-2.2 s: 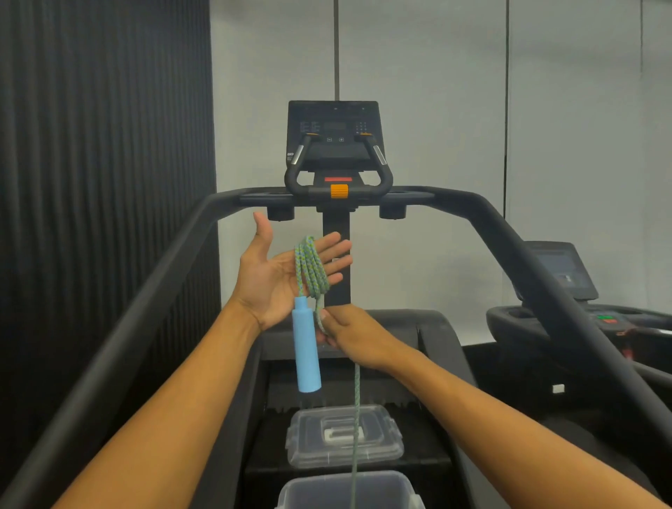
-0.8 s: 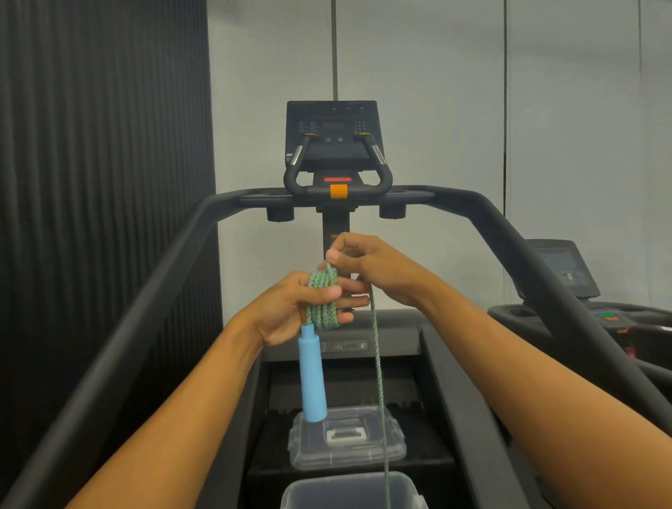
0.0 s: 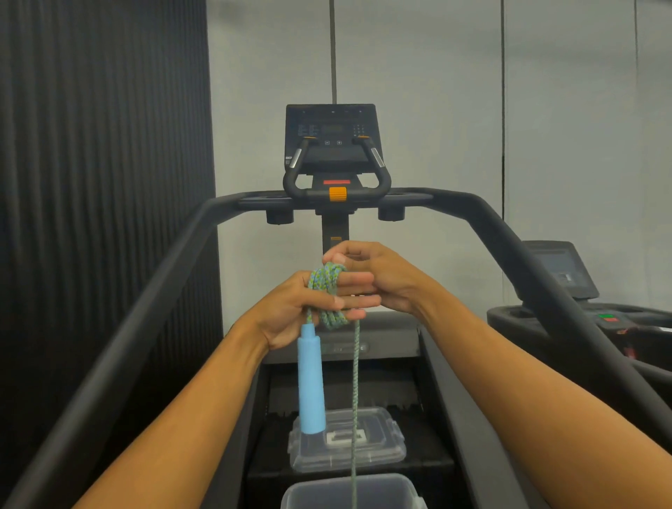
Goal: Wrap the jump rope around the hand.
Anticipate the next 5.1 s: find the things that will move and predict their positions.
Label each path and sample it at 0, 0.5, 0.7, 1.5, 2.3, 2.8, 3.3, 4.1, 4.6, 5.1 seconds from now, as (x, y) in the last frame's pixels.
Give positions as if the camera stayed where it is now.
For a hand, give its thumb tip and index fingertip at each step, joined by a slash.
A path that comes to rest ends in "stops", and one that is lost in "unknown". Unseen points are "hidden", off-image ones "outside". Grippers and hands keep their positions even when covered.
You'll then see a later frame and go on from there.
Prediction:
green jump rope with blue handles: (326, 304) (318, 293) (302, 293) (318, 319) (311, 289) (305, 314) (325, 310) (326, 289) (322, 305) (332, 311)
left hand: (345, 307)/(368, 285) (336, 259)/(351, 255) (293, 241)/(331, 259) (330, 324)/(351, 314) (312, 258)/(344, 255) (309, 281)/(332, 298) (331, 271)/(358, 294) (328, 248)/(353, 253) (322, 263)/(352, 277) (324, 252)/(351, 280)
right hand: (333, 257)/(325, 265) (324, 308)/(321, 327) (318, 326)/(324, 342) (321, 254)/(333, 266) (327, 313)/(327, 334) (317, 290)/(323, 310) (341, 250)/(343, 267) (328, 314)/(331, 341) (322, 277)/(337, 289) (321, 268)/(323, 272)

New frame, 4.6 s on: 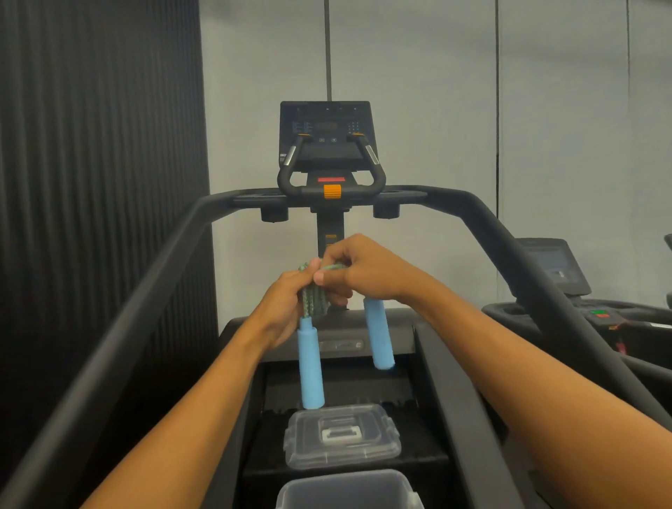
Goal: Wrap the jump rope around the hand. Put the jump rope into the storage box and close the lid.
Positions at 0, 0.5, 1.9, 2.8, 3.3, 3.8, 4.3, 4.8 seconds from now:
green jump rope with blue handles: (315, 302) (326, 309) (327, 303) (310, 326) (327, 402) (342, 505) outside outside
left hand: (315, 260)/(346, 274) (317, 249)/(345, 278) (323, 258)/(328, 280) (307, 292)/(312, 304) (323, 374)/(327, 381) (338, 479)/(341, 486) outside outside
right hand: (316, 274)/(331, 286) (314, 265)/(316, 269) (331, 280)/(326, 273) (319, 309)/(329, 304) (335, 387)/(339, 384) (351, 494)/(355, 485) outside outside

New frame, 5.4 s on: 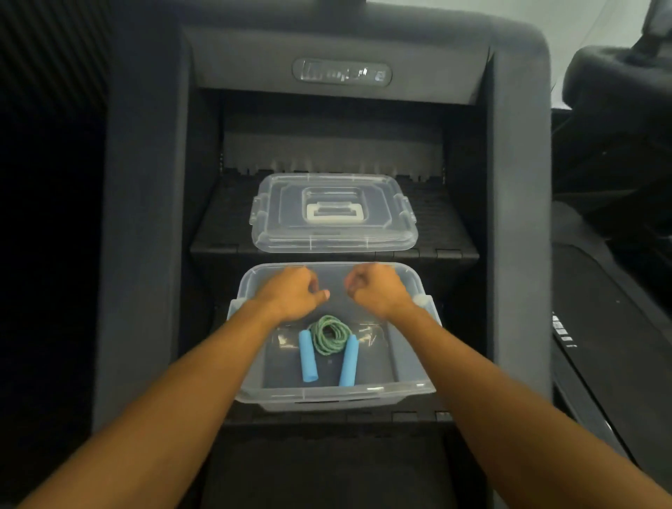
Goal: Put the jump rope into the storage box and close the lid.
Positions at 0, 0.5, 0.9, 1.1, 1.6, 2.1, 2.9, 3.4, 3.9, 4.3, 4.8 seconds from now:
clear plastic lid with white handle: (334, 213) (334, 212) (334, 215) (333, 221) (327, 272) (334, 323) stops
left hand: (328, 292)/(315, 292) (296, 210)/(277, 193) (296, 212)/(277, 192) (295, 216)/(275, 198) (290, 283)/(263, 246) (296, 347)/(268, 302) (288, 337)/(269, 300) (297, 340)/(273, 295) (321, 356)/(295, 296) stops
right hand: (354, 291)/(346, 287) (367, 209)/(378, 192) (363, 211)/(379, 192) (378, 216)/(392, 195) (380, 270)/(394, 243) (391, 326)/(407, 297) (392, 326)/(405, 301) (411, 317)/(406, 302) (416, 333)/(425, 326) (417, 326)/(432, 322) (421, 320)/(442, 303)

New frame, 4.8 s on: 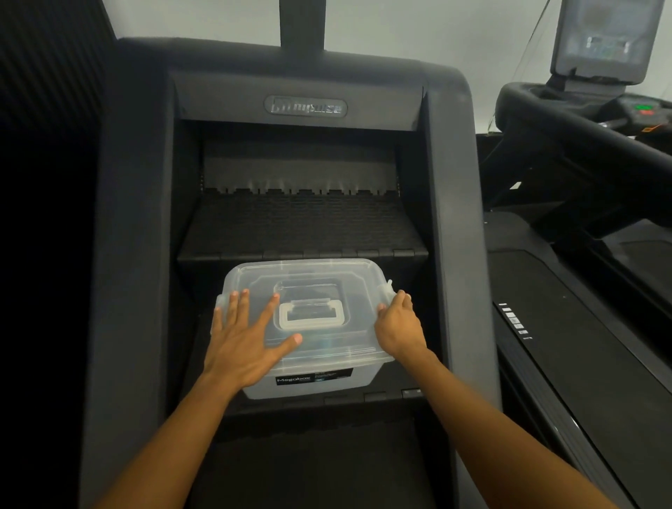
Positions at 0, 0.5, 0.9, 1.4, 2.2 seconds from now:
left hand: (295, 333)/(274, 290) (249, 310)/(210, 284) (249, 312)/(204, 300) (239, 305)/(218, 286) (241, 304)/(230, 297)

